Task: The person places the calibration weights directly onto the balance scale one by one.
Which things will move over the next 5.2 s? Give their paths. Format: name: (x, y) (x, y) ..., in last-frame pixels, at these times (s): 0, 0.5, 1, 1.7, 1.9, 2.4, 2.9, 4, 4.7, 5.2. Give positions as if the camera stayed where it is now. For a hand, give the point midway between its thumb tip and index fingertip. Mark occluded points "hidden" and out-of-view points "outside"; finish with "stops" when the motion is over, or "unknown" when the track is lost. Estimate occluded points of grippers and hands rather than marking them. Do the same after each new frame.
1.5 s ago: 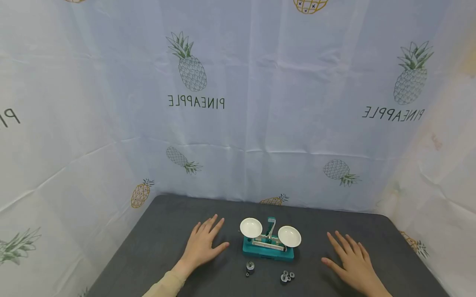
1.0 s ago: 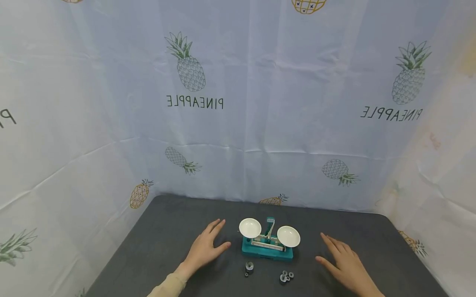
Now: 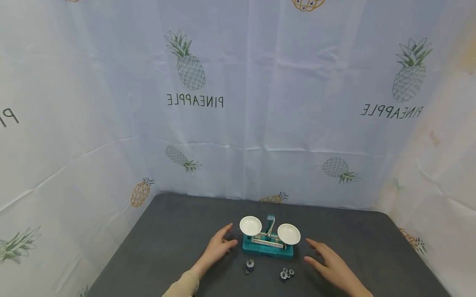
small silver calibration weight: (292, 272) (292, 272) (292, 272) (292, 272) (292, 272) (291, 273) (291, 272) (293, 269) (295, 257) (298, 249)
left hand: (234, 235) (241, 238) (246, 242) stops
right hand: (306, 253) (301, 260) (297, 267) (293, 275) (292, 275) (292, 280) (291, 279) (294, 274) (296, 263) (299, 255)

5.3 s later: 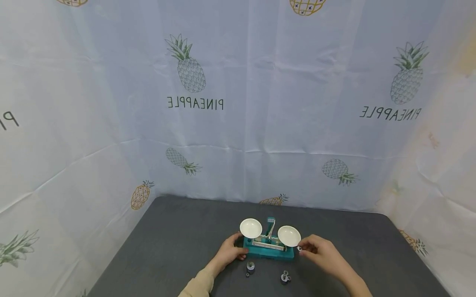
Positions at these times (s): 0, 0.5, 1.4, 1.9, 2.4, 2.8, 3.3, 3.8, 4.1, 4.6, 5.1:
small silver calibration weight: (300, 248) (299, 241) (294, 231) (287, 232) stops
right hand: (300, 254) (301, 246) (295, 234) (288, 234) (285, 235) (285, 236) (285, 235) (287, 235) (289, 236) (291, 241) (293, 248)

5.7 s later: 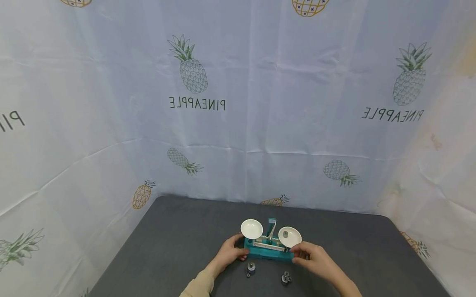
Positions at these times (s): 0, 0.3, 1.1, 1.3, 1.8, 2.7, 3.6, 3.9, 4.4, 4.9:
small silver calibration weight: (286, 274) (286, 274) (286, 274) (286, 274) (287, 274) (290, 274) (292, 269) (294, 265) (299, 253) (302, 240)
right hand: (292, 260) (292, 267) (290, 276) (288, 277) (288, 279) (290, 281) (292, 274) (293, 270) (298, 256) (303, 244)

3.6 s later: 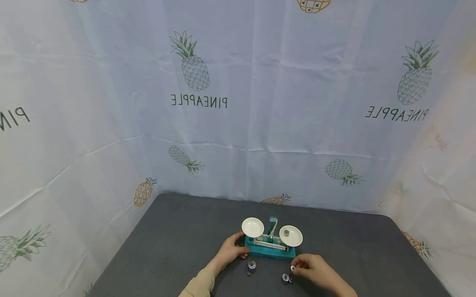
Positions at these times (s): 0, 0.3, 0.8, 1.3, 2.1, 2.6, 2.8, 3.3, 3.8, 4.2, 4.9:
small silver calibration weight: (293, 268) (295, 264) (300, 253) (303, 240) (295, 233) stops
right hand: (293, 273) (294, 269) (299, 256) (304, 244) (296, 237) stops

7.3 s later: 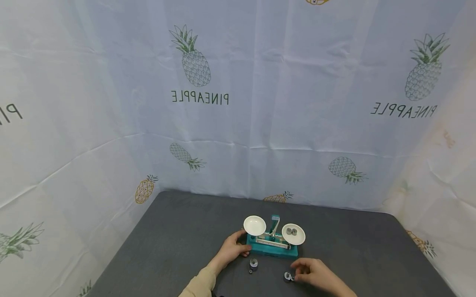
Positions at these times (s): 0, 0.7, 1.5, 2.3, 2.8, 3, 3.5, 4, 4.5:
tiny silver calibration weight: (292, 280) (293, 279) (294, 275) (299, 257) (299, 244) (297, 239) (293, 235) (290, 237) hidden
right hand: (294, 278) (293, 284) (294, 281) (299, 262) (300, 247) (299, 243) (294, 238) (289, 239) (289, 240)

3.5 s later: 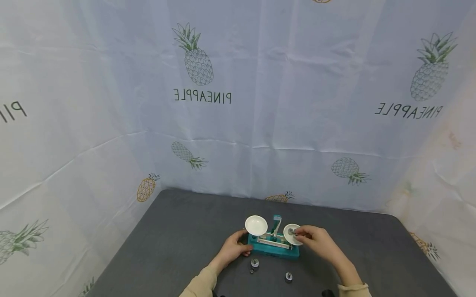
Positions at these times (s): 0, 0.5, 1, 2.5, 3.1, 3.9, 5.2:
large silver calibration weight: (289, 277) (289, 277) (289, 277) (289, 277) (289, 277) (289, 278) (298, 248)
right hand: (295, 238) (291, 239) (290, 240) (298, 259) (291, 277) (290, 284) (299, 253)

